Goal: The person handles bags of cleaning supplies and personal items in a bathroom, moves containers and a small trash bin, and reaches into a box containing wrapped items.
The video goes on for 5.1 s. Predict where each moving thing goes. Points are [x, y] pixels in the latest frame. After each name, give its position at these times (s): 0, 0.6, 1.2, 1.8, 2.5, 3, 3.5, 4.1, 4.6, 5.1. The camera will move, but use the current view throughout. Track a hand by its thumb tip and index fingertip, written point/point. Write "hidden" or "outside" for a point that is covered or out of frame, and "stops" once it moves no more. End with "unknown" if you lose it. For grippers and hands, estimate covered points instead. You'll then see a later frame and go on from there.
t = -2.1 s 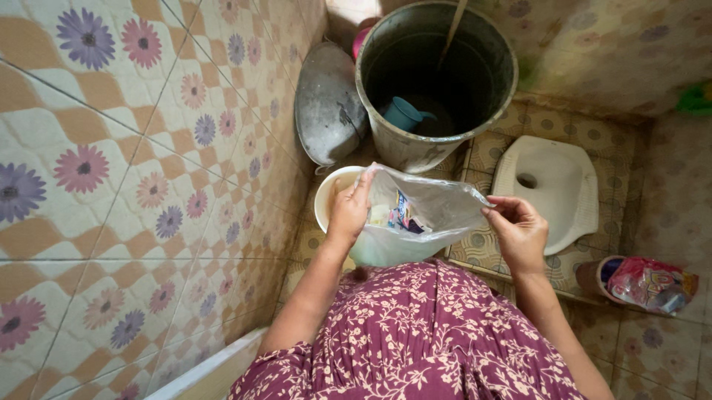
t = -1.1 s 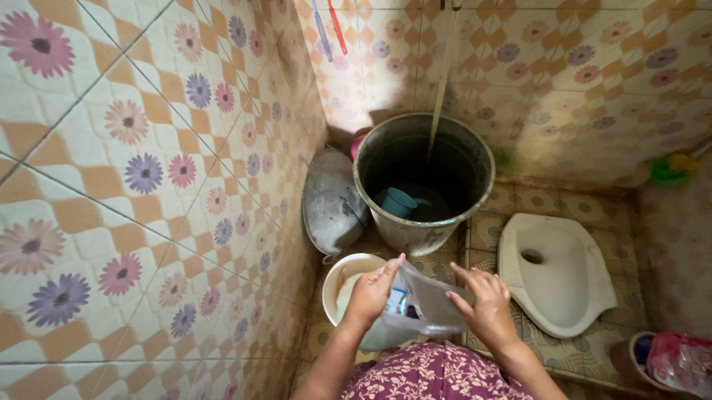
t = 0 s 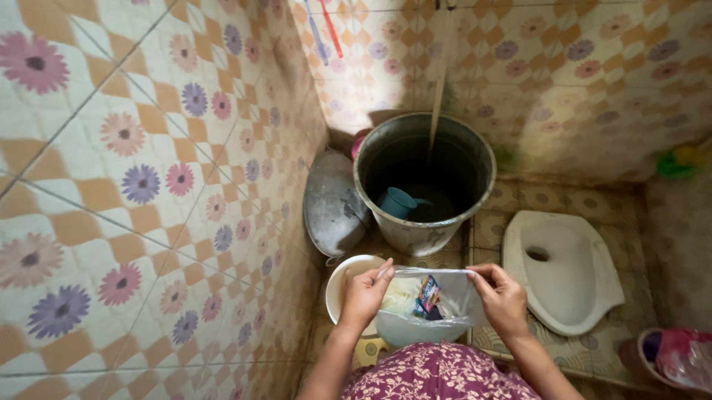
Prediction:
clear plastic bag of supplies: [425, 304] [482, 325] [520, 358] [561, 363] outside outside outside outside outside outside
left hand: [392, 271]/[392, 262] [437, 305]/[430, 312] [500, 306]/[508, 307] [546, 298]/[544, 300] [704, 368]/[690, 377] outside outside outside outside outside
right hand: [472, 274]/[470, 270] [539, 294]/[543, 293] [603, 373]/[613, 377] [644, 397]/outside outside outside outside outside outside outside

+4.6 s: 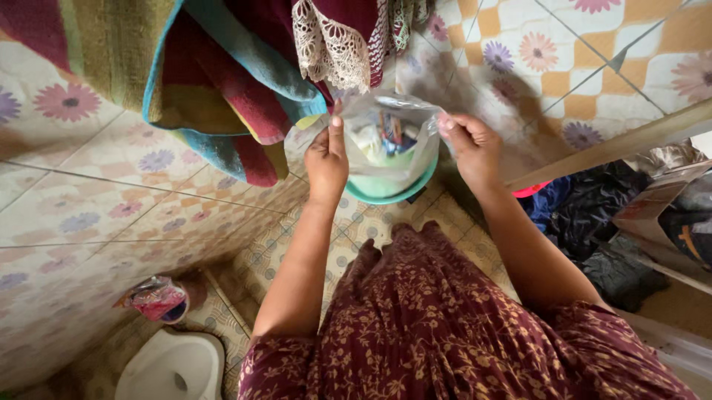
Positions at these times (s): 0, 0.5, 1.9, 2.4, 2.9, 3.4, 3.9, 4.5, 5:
clear plastic bag of supplies: [380, 142] [383, 164] [374, 148] [353, 131] [335, 215] [301, 238] [272, 225] [274, 228] [274, 220]
reddish perforated trash bin: [350, 175] [350, 175] [350, 175] [350, 175] [350, 175] [350, 175] [314, 122] [323, 118] [337, 89]
left hand: [338, 121]/[347, 132] [344, 155]/[343, 162] [332, 109]/[336, 101] [307, 120]/[313, 112] [305, 197]/[285, 191] [275, 256]/[281, 255] [255, 258]/[260, 257] [258, 258]/[261, 254] [248, 254]/[251, 245]
right hand: [449, 126]/[444, 121] [433, 165]/[431, 162] [438, 138]/[433, 134] [432, 140]/[429, 138] [388, 175]/[384, 174] [363, 199]/[359, 194] [362, 182]/[363, 179] [386, 165]/[392, 162] [381, 146]/[383, 141]

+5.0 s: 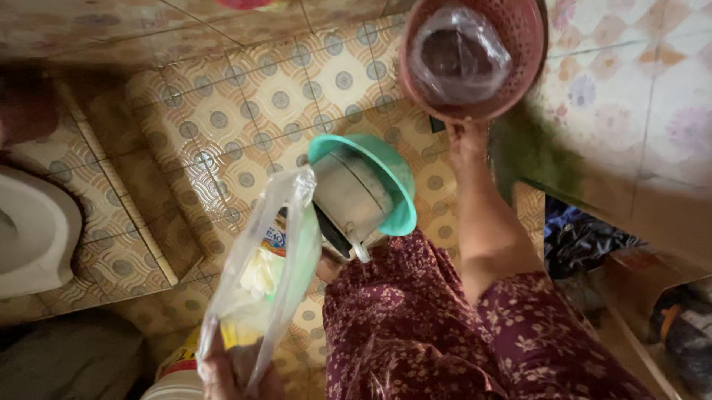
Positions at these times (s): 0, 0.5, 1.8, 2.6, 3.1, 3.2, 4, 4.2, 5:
clear plastic bag of supplies: [267, 267] [290, 241] [281, 240] [255, 267] [231, 279] [234, 278] [296, 299] [311, 295] [320, 284]
teal basin with nested pot and black bucket: [358, 191] [358, 191] [358, 191] [385, 159] [409, 181] [432, 182] [496, 74] [482, 82] [484, 108]
left hand: [204, 359]/[220, 314] [228, 328]/[237, 286] [253, 314]/[229, 288] [234, 345]/[201, 325] [222, 364]/[168, 334] [210, 377]/[167, 341] [220, 389]/[235, 338] [242, 383]/[261, 335] [253, 367]/[268, 330]
right hand: [467, 117]/[474, 107] [433, 149]/[443, 135] [440, 140]/[450, 119] [448, 163]/[448, 139] [472, 221]/[471, 211] [478, 230]/[478, 222] [494, 167]/[466, 152] [517, 180]/[494, 163] [507, 201]/[498, 194]

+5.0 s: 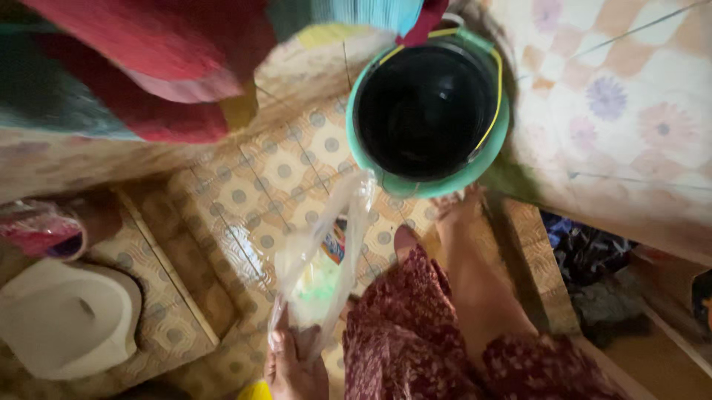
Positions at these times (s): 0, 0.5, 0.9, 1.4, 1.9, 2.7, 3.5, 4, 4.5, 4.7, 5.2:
clear plastic bag of supplies: [320, 261] [307, 276] [312, 300] outside outside outside outside [488, 123] [448, 68] [482, 61] [689, 281]
teal basin with nested pot and black bucket: [428, 111] [412, 106] [423, 140] stops
left hand: [273, 336]/[281, 308] [262, 345]/[273, 316] [256, 373]/[269, 338] outside outside outside [372, 383]/[371, 352] [426, 61]/[407, 81] [377, 75]/[388, 26] [382, 76]/[395, 46] [703, 217]/[647, 207]
right hand: [465, 186]/[458, 184] [421, 169]/[417, 169] [414, 243]/[419, 227] [489, 379]/[520, 338] outside outside outside/[599, 395] [590, 144]/[591, 129] [550, 88]/[548, 73] [566, 114]/[567, 98] outside

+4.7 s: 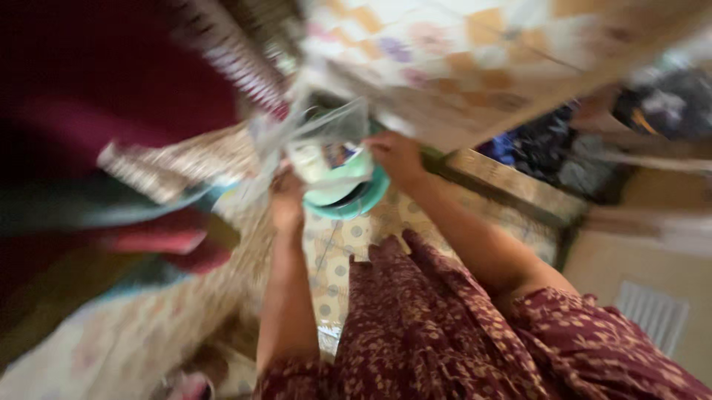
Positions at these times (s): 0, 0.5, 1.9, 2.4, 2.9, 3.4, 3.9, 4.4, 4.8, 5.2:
clear plastic bag of supplies: [328, 153] [430, 184] outside outside outside outside outside outside outside outside
left hand: [301, 188]/[296, 172] [392, 173]/[397, 172] outside outside outside outside outside outside outside outside
right hand: [369, 149]/[365, 142] [484, 181]/[484, 168] outside unknown

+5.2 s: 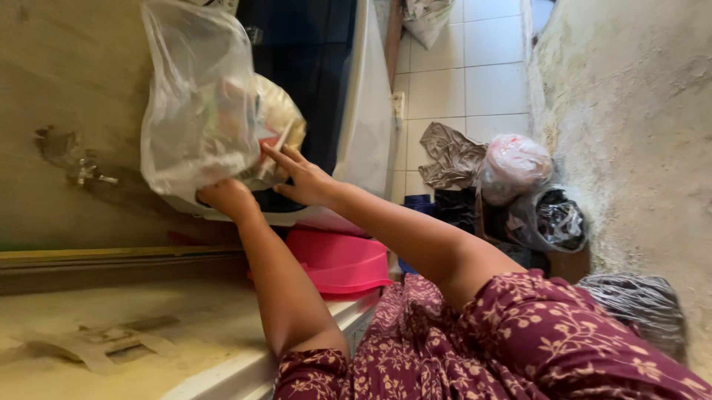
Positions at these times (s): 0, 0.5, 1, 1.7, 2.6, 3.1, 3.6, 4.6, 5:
clear plastic bag of supplies: [220, 106] [199, 111] [223, 109] [212, 123] [241, 111] [209, 110] [211, 124] [269, 132] [318, 119]
left hand: [216, 168]/[196, 169] [217, 161]/[192, 164] [235, 159]/[201, 157] [220, 171]/[226, 163] [213, 122]/[169, 120] [200, 153]/[168, 141] [212, 164]/[191, 163] [215, 165]/[175, 170] [330, 152]/[308, 142]
right hand: [278, 192]/[266, 143] [270, 155]/[275, 112] [252, 146]/[242, 126] [278, 172]/[266, 130] [284, 168]/[281, 121] [253, 71]/[248, 61] [285, 114]/[283, 78] [477, 249]/[478, 235] [523, 259]/[523, 248]

